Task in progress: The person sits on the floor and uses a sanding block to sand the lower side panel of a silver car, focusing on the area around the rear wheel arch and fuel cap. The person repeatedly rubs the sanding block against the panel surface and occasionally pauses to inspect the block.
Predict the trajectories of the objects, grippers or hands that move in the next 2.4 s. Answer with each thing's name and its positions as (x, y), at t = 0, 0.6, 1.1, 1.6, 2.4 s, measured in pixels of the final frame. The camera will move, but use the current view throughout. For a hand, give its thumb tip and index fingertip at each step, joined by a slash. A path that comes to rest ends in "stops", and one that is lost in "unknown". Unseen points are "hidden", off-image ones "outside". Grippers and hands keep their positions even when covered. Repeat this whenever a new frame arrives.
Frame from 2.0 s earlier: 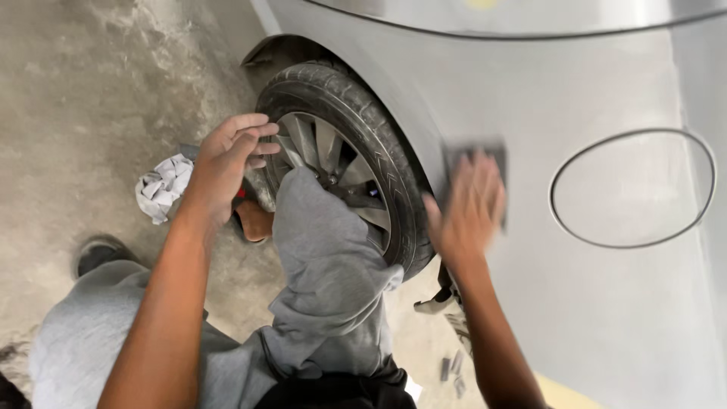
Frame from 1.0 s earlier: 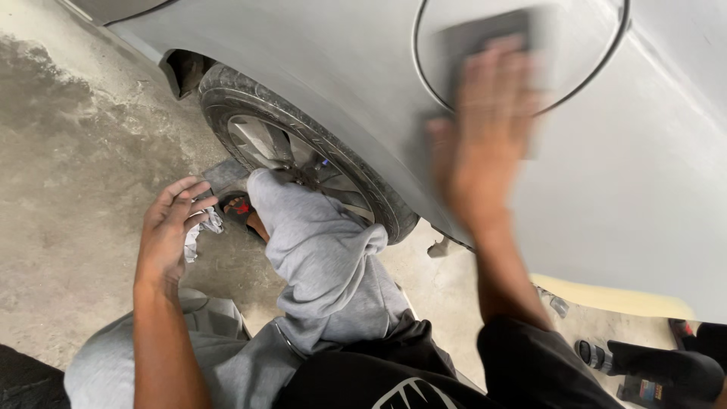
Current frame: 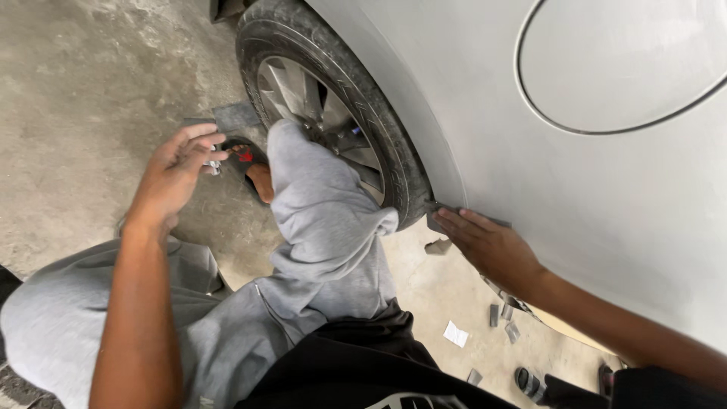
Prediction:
dark gray sanding block: (468, 223) (419, 125) (416, 126) (412, 120) (303, 10)
left hand: (204, 146)/(212, 130) (199, 125)/(210, 111) (229, 134)/(235, 116) (203, 113)/(208, 98) (227, 95)/(239, 82)
right hand: (464, 247)/(438, 212) (413, 162)/(389, 122) (397, 164)/(389, 117) (379, 152)/(380, 91) (310, 80)/(311, 8)

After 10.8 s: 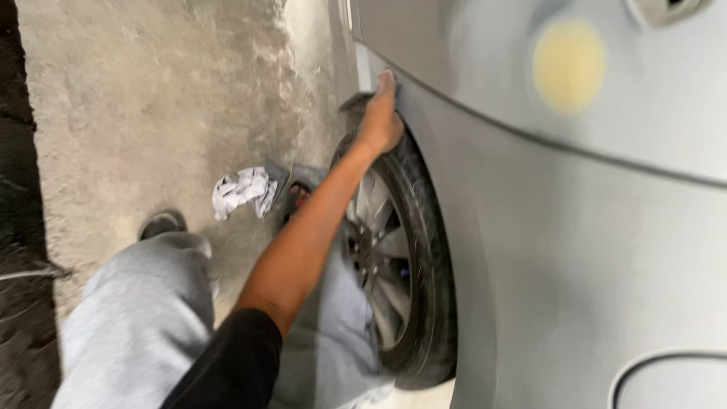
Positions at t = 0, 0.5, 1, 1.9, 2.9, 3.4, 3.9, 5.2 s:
dark gray sanding block: (394, 93) (381, 90) (416, 295) outside outside outside outside hidden
left hand: (390, 123)/(388, 73) (373, 105)/(369, 62) (380, 307)/(434, 283) outside outside outside outside outside

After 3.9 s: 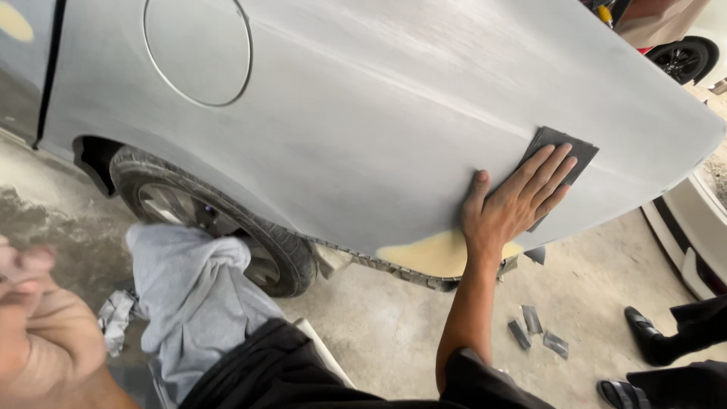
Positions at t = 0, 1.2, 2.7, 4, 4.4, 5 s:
dark gray sanding block: (551, 176) hidden hidden hidden hidden (395, 145)
left hand: (31, 269)/(20, 246) outside outside outside outside (259, 191)/(283, 176)
right hand: (488, 170)/(549, 152) (465, 161)/(524, 149) unknown

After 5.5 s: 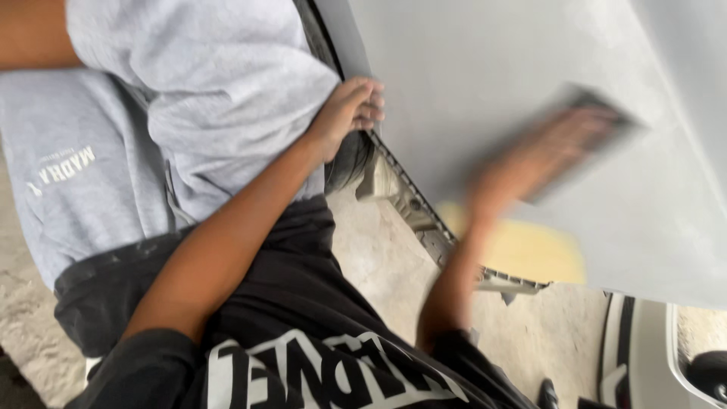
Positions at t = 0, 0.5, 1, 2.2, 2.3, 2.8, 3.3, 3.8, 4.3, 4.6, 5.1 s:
dark gray sanding block: (562, 145) (626, 173) (649, 190) (372, 88) (375, 95) (431, 122) (595, 215) (536, 222) (458, 182) (421, 128) (441, 163)
left hand: (365, 86)/(378, 94) (353, 74)/(370, 92) (334, 65)/(362, 75) (349, 68)/(355, 69) (355, 70)/(357, 74) (387, 126)/(393, 115) (357, 101)/(367, 106) (342, 82)/(357, 96) (335, 80)/(360, 99) (333, 79)/(358, 99) (324, 73)/(356, 94)
right hand: (519, 144)/(568, 115) (567, 147)/(635, 137) (591, 140)/(673, 141) (365, 104)/(357, 79) (374, 106)/(365, 86) (411, 109)/(403, 125) (526, 179)/(518, 193) (464, 197)/(457, 203) (403, 175)/(410, 196) (382, 143)/(385, 154) (380, 174)/(390, 185)

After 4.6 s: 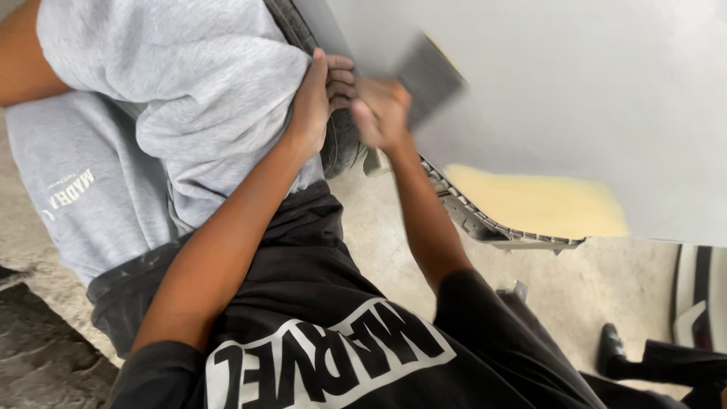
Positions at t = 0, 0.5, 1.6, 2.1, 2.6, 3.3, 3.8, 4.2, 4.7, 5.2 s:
dark gray sanding block: (416, 89) (447, 123) (401, 66) (473, 157) (467, 147) (495, 150) (427, 87) (439, 87) (436, 89) (384, 91)
left hand: (316, 53)/(349, 69) (304, 49)/(345, 64) (358, 95)/(371, 81) (356, 92)/(377, 78) (348, 79)/(355, 58) (331, 52)/(357, 57) (376, 90)/(380, 82) (384, 125)/(409, 112) (380, 137)/(406, 96) (368, 132)/(374, 97)
right hand: (374, 114)/(383, 125) (381, 147)/(395, 156) (381, 84)/(367, 93) (411, 154)/(423, 174) (409, 151)/(419, 171) (422, 150)/(432, 166) (403, 132)/(405, 132) (452, 154)/(441, 153) (400, 151)/(401, 157) (376, 162)/(365, 175)

